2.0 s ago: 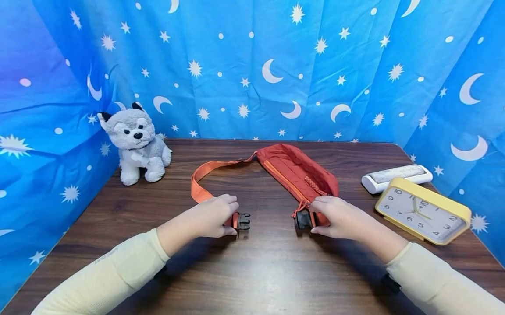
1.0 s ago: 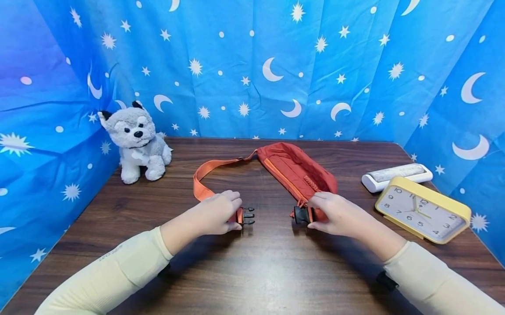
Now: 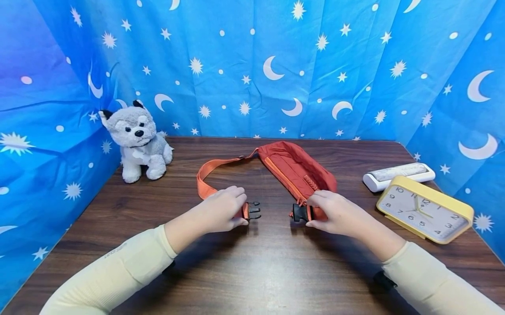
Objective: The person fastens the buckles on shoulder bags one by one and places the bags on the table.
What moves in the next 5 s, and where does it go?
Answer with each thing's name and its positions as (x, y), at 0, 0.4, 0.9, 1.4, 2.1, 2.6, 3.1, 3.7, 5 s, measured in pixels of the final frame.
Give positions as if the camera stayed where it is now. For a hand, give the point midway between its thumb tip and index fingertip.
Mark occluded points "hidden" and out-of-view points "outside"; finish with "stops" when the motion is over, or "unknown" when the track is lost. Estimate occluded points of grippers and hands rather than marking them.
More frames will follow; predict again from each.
right hand: (310, 216) (308, 216) (306, 216) (304, 216) (302, 216) (300, 217) (297, 217) (295, 218) (292, 218)

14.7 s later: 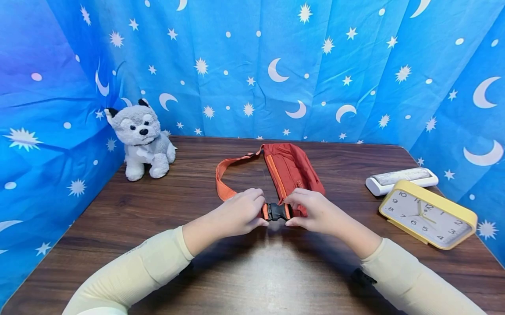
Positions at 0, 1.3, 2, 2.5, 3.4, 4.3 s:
left hand: (269, 214) (268, 218) (264, 226) (263, 229) stops
right hand: (288, 215) (285, 218) (283, 225) (281, 228) (281, 231) (283, 233)

